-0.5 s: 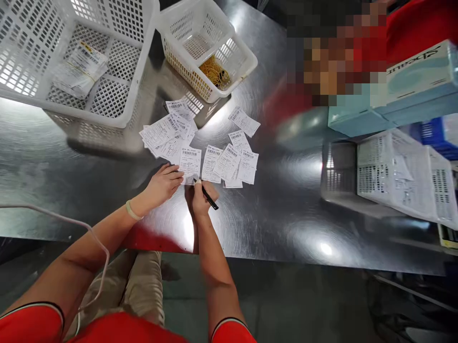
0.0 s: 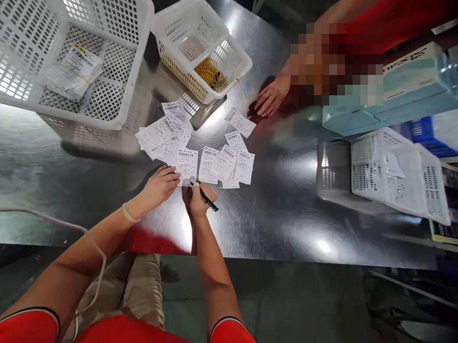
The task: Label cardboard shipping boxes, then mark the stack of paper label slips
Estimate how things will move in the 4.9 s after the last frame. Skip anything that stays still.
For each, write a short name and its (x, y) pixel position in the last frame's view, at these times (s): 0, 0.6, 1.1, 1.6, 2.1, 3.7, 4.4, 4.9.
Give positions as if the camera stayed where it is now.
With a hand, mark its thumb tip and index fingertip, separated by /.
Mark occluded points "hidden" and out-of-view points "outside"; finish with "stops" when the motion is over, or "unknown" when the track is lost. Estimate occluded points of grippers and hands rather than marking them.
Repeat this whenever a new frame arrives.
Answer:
black pen: (205, 197) (258, 184) (253, 190) (255, 189) (336, 198) (275, 174) (269, 182) (264, 188)
white paper label slip: (186, 167) (197, 168) (196, 172) stops
white paper label slip: (240, 122) (240, 122) (240, 122) (238, 118) (242, 127) (253, 140) (257, 144) (240, 142)
left hand: (173, 182)/(180, 184) (191, 172)/(203, 172) (237, 115)/(238, 106) (241, 114)/(244, 111) (262, 111)/(263, 110) (233, 147)/(224, 137) (261, 175)/(290, 161) (166, 145)/(166, 142)
right hand: (196, 180)/(195, 196) (257, 170)/(250, 169) (253, 178)/(251, 173) (257, 179)/(251, 174) (349, 182)/(323, 178) (268, 162)/(268, 162) unknown

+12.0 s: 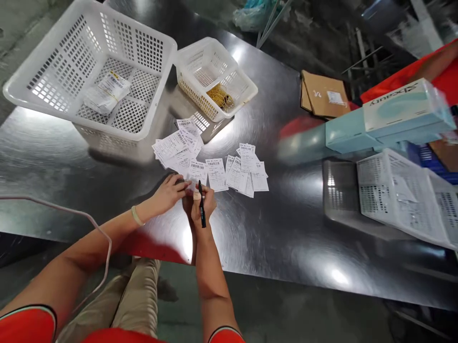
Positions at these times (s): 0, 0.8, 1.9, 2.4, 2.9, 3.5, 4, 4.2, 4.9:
white paper label slip: (197, 175) (216, 178) stops
white paper label slip: (180, 163) (191, 172) stops
right hand: (198, 191)/(197, 189) (197, 183)/(195, 190) (196, 184)/(194, 195) (196, 184)/(194, 195) (196, 184)/(196, 197) stops

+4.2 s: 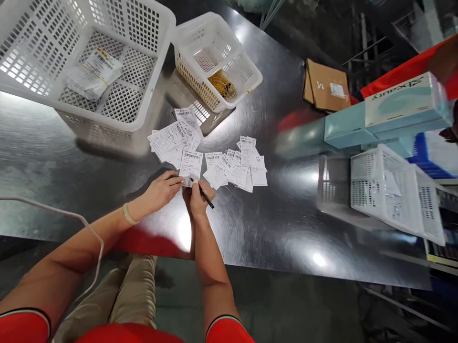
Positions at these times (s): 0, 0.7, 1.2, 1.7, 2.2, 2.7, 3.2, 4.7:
white paper label slip: (190, 167) (190, 167) (190, 167) (190, 167) (190, 167) (196, 169) (211, 171) (213, 170)
left hand: (177, 187)/(183, 187) (177, 187)/(183, 186) (177, 186)/(182, 186) (177, 187)/(183, 186) (176, 187)/(184, 186) (176, 188)/(186, 188) (160, 171)/(171, 169) (174, 193)/(185, 193)
right hand: (196, 180)/(194, 193) (200, 180)/(196, 193) (200, 179)/(197, 193) (198, 180)/(196, 195) (199, 182)/(198, 196) (194, 184)/(193, 181) (210, 184)/(208, 185) (199, 178)/(196, 188)

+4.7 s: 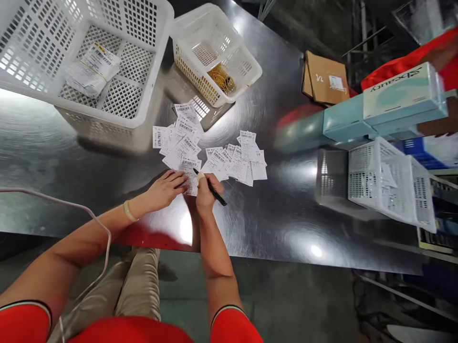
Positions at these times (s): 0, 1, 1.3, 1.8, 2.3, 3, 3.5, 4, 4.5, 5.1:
black pen: (211, 189) (204, 187) (203, 186) (204, 187) (203, 187) (204, 187) (205, 187) (206, 188) (213, 194) (221, 191)
white paper label slip: (190, 174) (190, 171) (190, 171) (190, 171) (190, 172) (190, 171) (190, 171) (190, 171) (192, 177) (217, 170)
white paper label slip: hidden hidden hidden hidden hidden hidden hidden hidden (178, 154) (193, 167)
right hand: (202, 172)/(199, 182) (196, 171)/(195, 185) (195, 169)/(196, 185) (195, 171)/(196, 186) (195, 173)/(195, 187) (197, 173)/(196, 187) (200, 173)/(198, 186) (199, 174)/(199, 189) (206, 176)/(201, 185) (214, 178)/(211, 178)

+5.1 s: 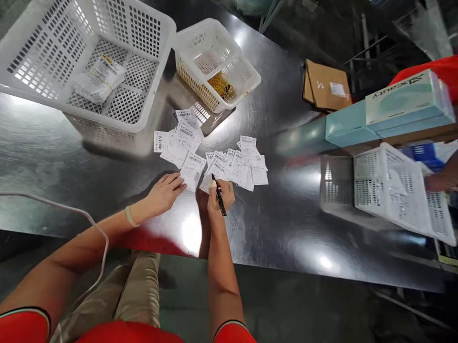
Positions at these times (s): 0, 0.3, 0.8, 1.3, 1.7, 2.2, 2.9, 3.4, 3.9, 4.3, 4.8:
black pen: (219, 195) (206, 195) (202, 195) (203, 197) stops
right hand: (212, 181)/(210, 182) (197, 180)/(195, 194) (195, 180)/(193, 194) (195, 181)/(195, 196) (195, 182)/(195, 196) (198, 183)/(197, 197) (200, 181)/(198, 195) (199, 182)/(197, 197) (200, 182)/(198, 196) (201, 183)/(198, 197) (201, 184)/(198, 184)

